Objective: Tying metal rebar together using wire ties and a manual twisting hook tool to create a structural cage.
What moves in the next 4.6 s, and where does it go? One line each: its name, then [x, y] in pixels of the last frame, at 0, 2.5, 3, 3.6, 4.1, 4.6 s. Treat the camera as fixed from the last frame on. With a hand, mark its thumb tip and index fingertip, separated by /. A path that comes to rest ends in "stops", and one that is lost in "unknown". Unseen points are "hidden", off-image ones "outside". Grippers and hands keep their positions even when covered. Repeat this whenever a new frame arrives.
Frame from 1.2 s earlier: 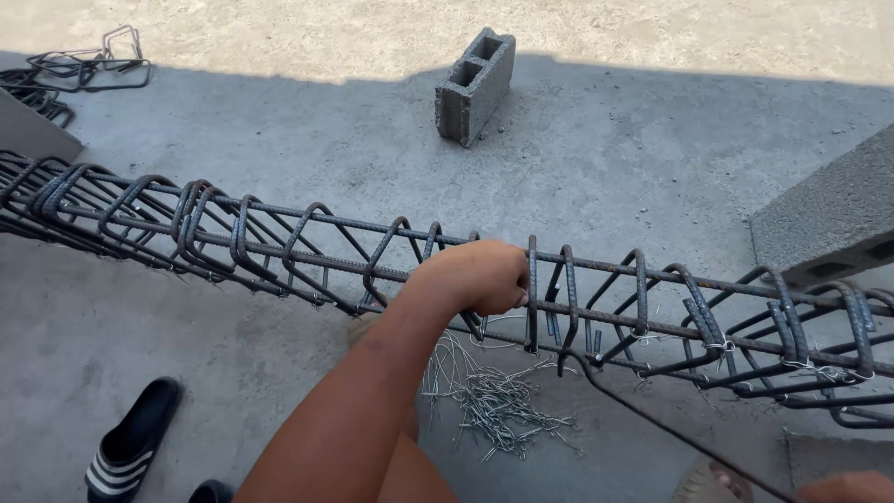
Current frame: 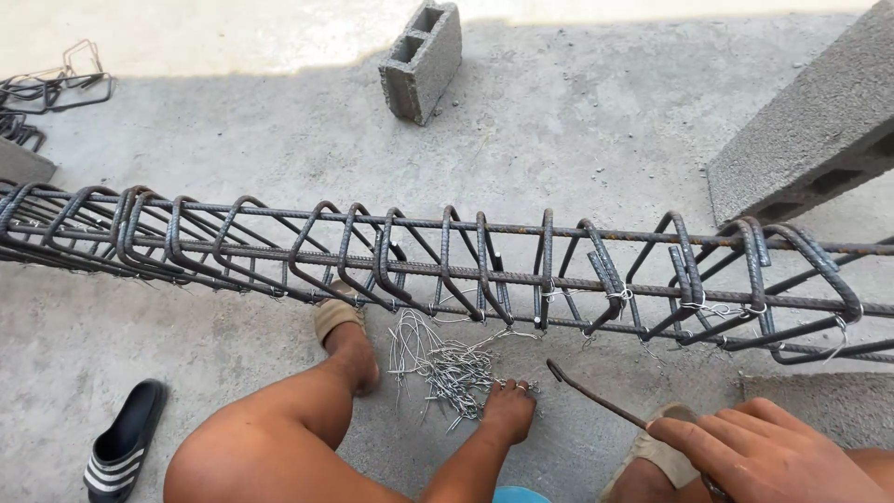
metal twisting hook tool: [626, 415] hidden hidden [695, 306] [592, 373] [542, 348]
looped silver wire tie: [522, 387] [499, 251] [482, 224] [499, 248] [491, 260] [495, 265]
left hand: [521, 414]/[525, 407] [468, 255]/[476, 250] [450, 246]/[465, 224] [490, 306]/[493, 199] stops

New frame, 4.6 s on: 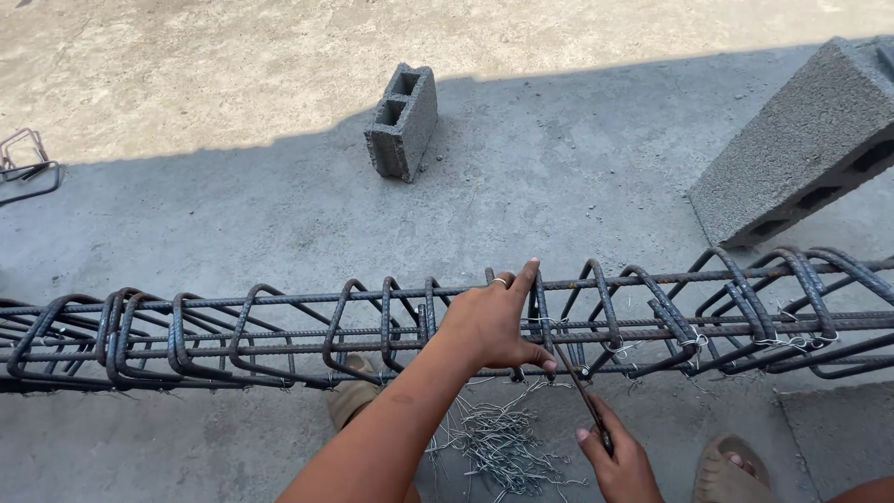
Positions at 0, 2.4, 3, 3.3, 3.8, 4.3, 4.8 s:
metal twisting hook tool: [584, 395] [538, 368] [558, 353] [544, 360] [548, 353] [551, 359] [579, 387]
left hand: [555, 371]/[529, 257] [540, 374]/[525, 257] [543, 367]/[529, 254] [540, 366]/[529, 256] [546, 359]/[521, 257] [551, 357]/[532, 259] [567, 349]/[544, 258]
right hand: [585, 439]/[592, 400] [540, 397]/[536, 394] [547, 399]/[547, 395] [539, 403]/[543, 401] [540, 399]/[544, 399] [545, 406]/[549, 404] [568, 424]/[574, 412]

